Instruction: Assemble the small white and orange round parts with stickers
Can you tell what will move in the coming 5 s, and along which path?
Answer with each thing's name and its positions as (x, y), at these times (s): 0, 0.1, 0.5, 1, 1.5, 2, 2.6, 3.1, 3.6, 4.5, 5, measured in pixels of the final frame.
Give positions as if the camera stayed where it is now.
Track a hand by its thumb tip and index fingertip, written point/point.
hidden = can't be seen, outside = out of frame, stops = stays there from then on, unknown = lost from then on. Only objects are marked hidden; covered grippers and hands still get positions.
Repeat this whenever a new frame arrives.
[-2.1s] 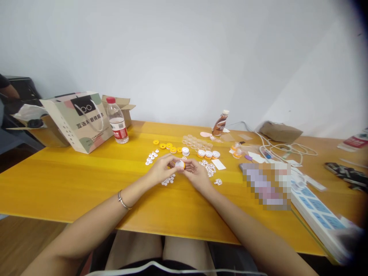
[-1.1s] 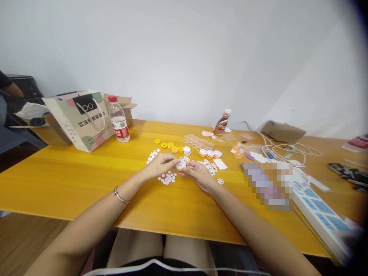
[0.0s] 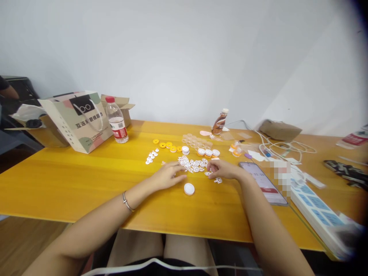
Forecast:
small white perforated wheel: (208, 173) (206, 170) (196, 169) (191, 164) (184, 161) (183, 162) (182, 163) (182, 163) (183, 164) (189, 158) (188, 159)
small white perforated wheel: hidden hidden (190, 176) (190, 176) (190, 176) (190, 176) (190, 176) (190, 176) (190, 176) (187, 176) (181, 161)
left hand: (185, 178)/(188, 171) (184, 174)/(187, 168) (185, 176)/(183, 174) (180, 168)/(179, 169) (182, 162)/(180, 162) (181, 162)/(180, 163) (180, 163)/(180, 165) (180, 163)/(178, 165) (181, 164)/(179, 165) (186, 179)/(189, 179) (179, 171)/(179, 171)
right hand: (209, 177)/(209, 171) (208, 176)/(208, 172) (194, 171)/(197, 173) (190, 163)/(192, 163) (185, 164)/(186, 162) (184, 164)/(185, 161) (183, 164)/(183, 162) (182, 165)/(184, 163) (183, 165)/(185, 163) (189, 159)/(189, 157) (188, 160)/(188, 158)

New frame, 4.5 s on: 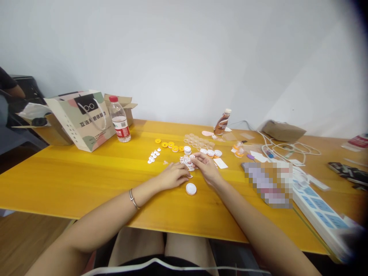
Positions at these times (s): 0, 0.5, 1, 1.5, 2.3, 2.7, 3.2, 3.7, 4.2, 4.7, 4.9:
small white perforated wheel: (191, 158) (190, 159) (187, 164) (184, 170) (184, 168) (185, 165) (186, 165) (188, 161) (184, 162) stops
small white perforated wheel: (189, 176) (183, 160) (175, 162) (182, 169) (182, 168) (183, 164) (181, 161) (177, 158) (182, 162) stops
left hand: (188, 179)/(191, 179) (181, 171)/(181, 170) (180, 164)/(184, 157) (184, 171)/(189, 166) (184, 171)/(185, 165) (183, 167)/(181, 165) (178, 161)/(183, 160) (179, 158)/(181, 157) (183, 163)/(184, 159) stops
right hand: (191, 158)/(192, 157) (190, 160)/(190, 157) (187, 165)/(186, 164) (186, 171)/(183, 170) (186, 169)/(186, 170) (188, 165)/(188, 167) (187, 169)/(186, 162) (190, 161)/(189, 158) (187, 164)/(186, 159) stops

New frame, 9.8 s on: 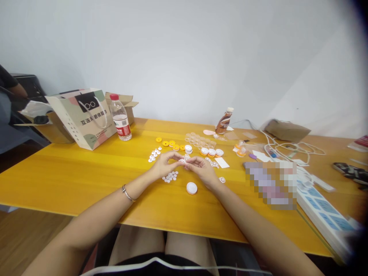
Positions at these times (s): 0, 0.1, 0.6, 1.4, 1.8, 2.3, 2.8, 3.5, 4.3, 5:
white and orange round case: (191, 188) (191, 188) (191, 188) (187, 180) (186, 179) (187, 179) (187, 174) (186, 173) (186, 169) (185, 167)
small white perforated wheel: (182, 162) (183, 162) (184, 161) (187, 175) (186, 173) (187, 176) (187, 171) (185, 171) (186, 167) (185, 165)
clear round plastic cover: hidden hidden hidden hidden hidden hidden hidden (187, 141) (182, 157) (183, 163)
left hand: (184, 163)/(183, 160) (184, 163)/(183, 159) (185, 162)/(184, 158) (188, 176)/(191, 175) (187, 174)/(189, 173) (188, 178)/(189, 178) (184, 155)/(186, 152) (187, 140)/(188, 139) (183, 161)/(183, 157) (183, 164)/(182, 160)
right hand: (186, 165)/(187, 163) (186, 165)/(187, 163) (186, 163)/(187, 163) (186, 185)/(186, 178) (186, 184)/(185, 177) (185, 184)/(186, 178) (187, 180)/(184, 172) (187, 180)/(181, 172) (185, 173)/(183, 172) (182, 171)/(179, 166)

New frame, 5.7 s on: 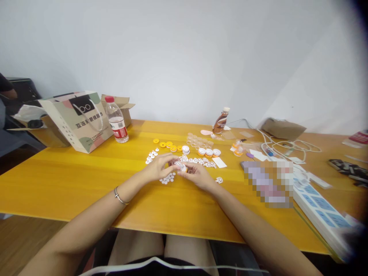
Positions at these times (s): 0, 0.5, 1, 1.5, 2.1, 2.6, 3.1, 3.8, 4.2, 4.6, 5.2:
white and orange round case: (182, 169) (182, 166) (181, 169) (183, 171) (237, 148) (240, 151) stops
clear round plastic cover: (181, 166) (181, 164) (180, 168) (182, 170) (236, 146) (239, 149) hidden hidden hidden hidden hidden
small white disc: hidden hidden hidden hidden hidden (152, 154) (185, 179) (182, 178) (182, 178) hidden hidden
orange round base: (156, 141) (156, 141) (156, 141) (156, 141) (156, 141) (156, 141) (156, 141) (157, 141) (151, 143) (181, 176) (185, 180)
left hand: (179, 168)/(180, 163) (179, 169)/(187, 160) (177, 168)/(181, 165) (180, 171)/(182, 167) (158, 145)/(160, 140) (152, 153)/(152, 154) (185, 177)/(183, 178) (156, 141)/(159, 141) (154, 143)/(153, 144) (182, 182)/(183, 175) (162, 159)/(164, 161)
right hand: (178, 173)/(175, 169) (179, 171)/(175, 168) (179, 173)/(176, 169) (180, 176)/(178, 174) (230, 148)/(236, 146) (237, 153)/(246, 148) (235, 146)/(241, 141) (222, 145)/(225, 139) (218, 145)/(220, 140) (212, 147)/(211, 143) (197, 159)/(199, 162)

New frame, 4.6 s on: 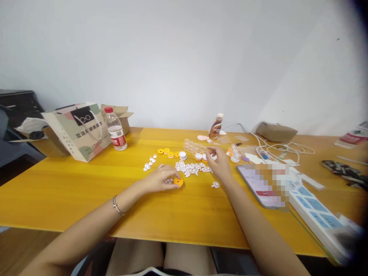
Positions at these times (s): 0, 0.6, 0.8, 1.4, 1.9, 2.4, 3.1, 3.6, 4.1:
left hand: (179, 187)/(180, 181) (160, 165)/(162, 167) (159, 168)/(161, 169) (161, 169)/(161, 171) (175, 178)/(174, 178) (177, 180)/(176, 180) (173, 182)/(177, 180) stops
right hand: (207, 152)/(207, 148) (193, 165)/(195, 167) (184, 186)/(186, 179) (181, 190)/(182, 182) (176, 185)/(177, 180) (176, 185)/(177, 180) (175, 181)/(172, 180) stops

